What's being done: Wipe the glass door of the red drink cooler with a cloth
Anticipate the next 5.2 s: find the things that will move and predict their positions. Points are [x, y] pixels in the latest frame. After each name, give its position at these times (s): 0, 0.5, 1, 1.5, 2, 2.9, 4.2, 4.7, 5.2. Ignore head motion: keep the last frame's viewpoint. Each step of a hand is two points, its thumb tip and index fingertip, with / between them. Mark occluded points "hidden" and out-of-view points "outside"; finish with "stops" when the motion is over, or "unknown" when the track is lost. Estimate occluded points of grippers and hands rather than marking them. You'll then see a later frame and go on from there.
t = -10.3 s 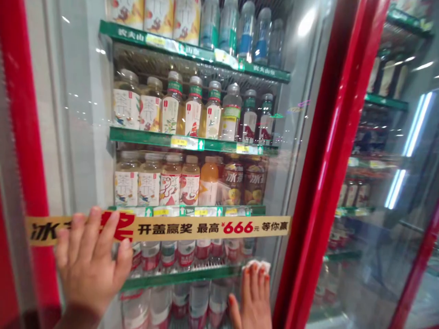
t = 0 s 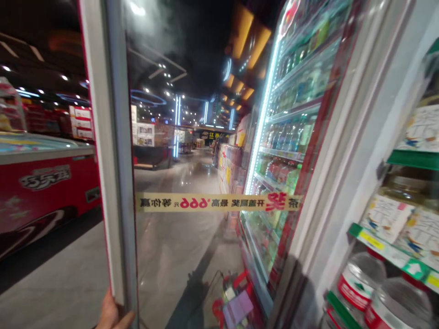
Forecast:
white cloth: hidden [315, 206] [299, 174] [219, 201] [199, 175] [160, 123] [271, 230] [284, 227] [241, 258]
red-framed glass cooler door with yellow sticker: [216, 164] [224, 157] [217, 153] [220, 152] [221, 151] [219, 149] [217, 162] [217, 157] [216, 158]
left hand: [135, 300]/[131, 271] [155, 251]/[151, 230] [184, 212]/[175, 192] [178, 215]/[175, 197] [175, 210]/[162, 191] [171, 210]/[155, 198] [176, 206]/[168, 187] stops

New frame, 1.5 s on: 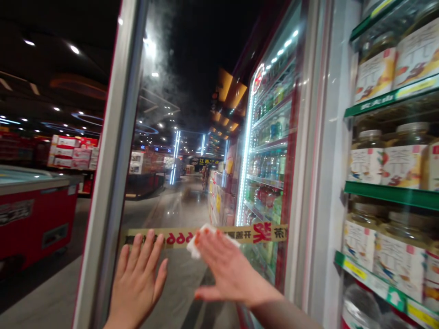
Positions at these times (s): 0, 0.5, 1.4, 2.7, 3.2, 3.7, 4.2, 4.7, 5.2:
white cloth: [208, 240] [189, 213] [156, 165] [263, 271] [276, 266] [234, 315] [238, 324] [209, 287] [207, 277]
red-framed glass cooler door with yellow sticker: [209, 187] [210, 187] [209, 185] [207, 197] [206, 192] [206, 193] [208, 194] [207, 191] [207, 190]
left hand: [163, 260]/[162, 238] [160, 254]/[149, 231] [155, 254]/[141, 240] [161, 249]/[155, 227] stops

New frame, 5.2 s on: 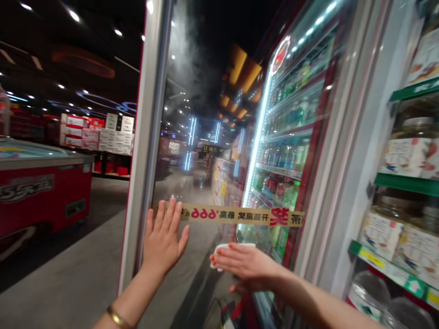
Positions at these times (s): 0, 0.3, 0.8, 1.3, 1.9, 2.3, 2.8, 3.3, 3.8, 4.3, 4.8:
white cloth: [228, 253] [233, 162] [172, 172] [171, 187] [314, 144] [311, 140] [253, 179] [258, 162] [321, 127] [284, 124] [242, 162]
red-framed glass cooler door with yellow sticker: [230, 174] [223, 170] [221, 169] [225, 169] [229, 168] [233, 167] stops
left hand: [188, 225]/[182, 206] [181, 230]/[167, 212] [174, 255]/[155, 230] [167, 251]/[160, 231] [194, 205]/[186, 183] stops
right hand: [225, 269]/[214, 242] [216, 189]/[221, 160] [170, 199]/[156, 170] [175, 210]/[154, 187] [291, 150]/[311, 133] [277, 154]/[301, 134] [251, 198]/[260, 168] [249, 185]/[254, 151] [285, 135]/[300, 119] [257, 140]/[277, 119] [230, 191]/[242, 156]

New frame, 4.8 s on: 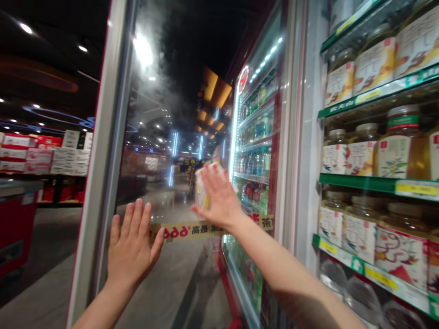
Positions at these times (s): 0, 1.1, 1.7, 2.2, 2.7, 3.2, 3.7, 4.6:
white cloth: [209, 175] [258, 305] [262, 272] [263, 263] [268, 266] [264, 292] [246, 308] [188, 163]
red-framed glass cooler door with yellow sticker: [202, 183] [199, 192] [201, 196] [201, 192] [200, 192] [199, 192] [200, 194] [195, 183]
left hand: [162, 229]/[148, 205] [166, 231]/[151, 204] [166, 231]/[152, 204] [167, 231]/[152, 206] [166, 231]/[150, 207] [165, 231]/[151, 207] [165, 231]/[151, 206] [149, 283]/[134, 256]
right hand: [199, 206]/[209, 170] [238, 311]/[258, 287] [245, 279]/[264, 257] [242, 272]/[260, 254] [249, 276]/[268, 264] [231, 304]/[240, 277] [202, 326]/[222, 295] [168, 192]/[175, 166]

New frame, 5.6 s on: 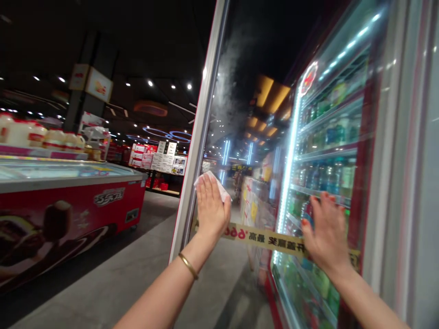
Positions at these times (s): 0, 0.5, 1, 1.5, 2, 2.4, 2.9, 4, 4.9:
white cloth: [212, 185] [229, 186] [247, 192] [265, 205] [263, 178] [281, 192] [291, 175] [306, 155] [237, 284]
red-framed glass cooler door with yellow sticker: [261, 192] [275, 192] [277, 193] [281, 192] [276, 190] [273, 188] [272, 187] [269, 191] [253, 194]
left hand: [230, 198]/[216, 178] [244, 211]/[239, 186] [255, 220]/[257, 189] [262, 236]/[276, 205] [266, 206]/[278, 178] [277, 216]/[293, 187] [293, 208]/[310, 178] [316, 184]/[322, 162] outside/[248, 287]
right hand: [302, 218]/[313, 195] [324, 241]/[338, 218] [323, 241]/[336, 217] [320, 238]/[334, 217] [318, 237]/[333, 217] [318, 236]/[333, 217] [317, 236]/[333, 217] [322, 239]/[352, 222] [308, 253]/[331, 235]

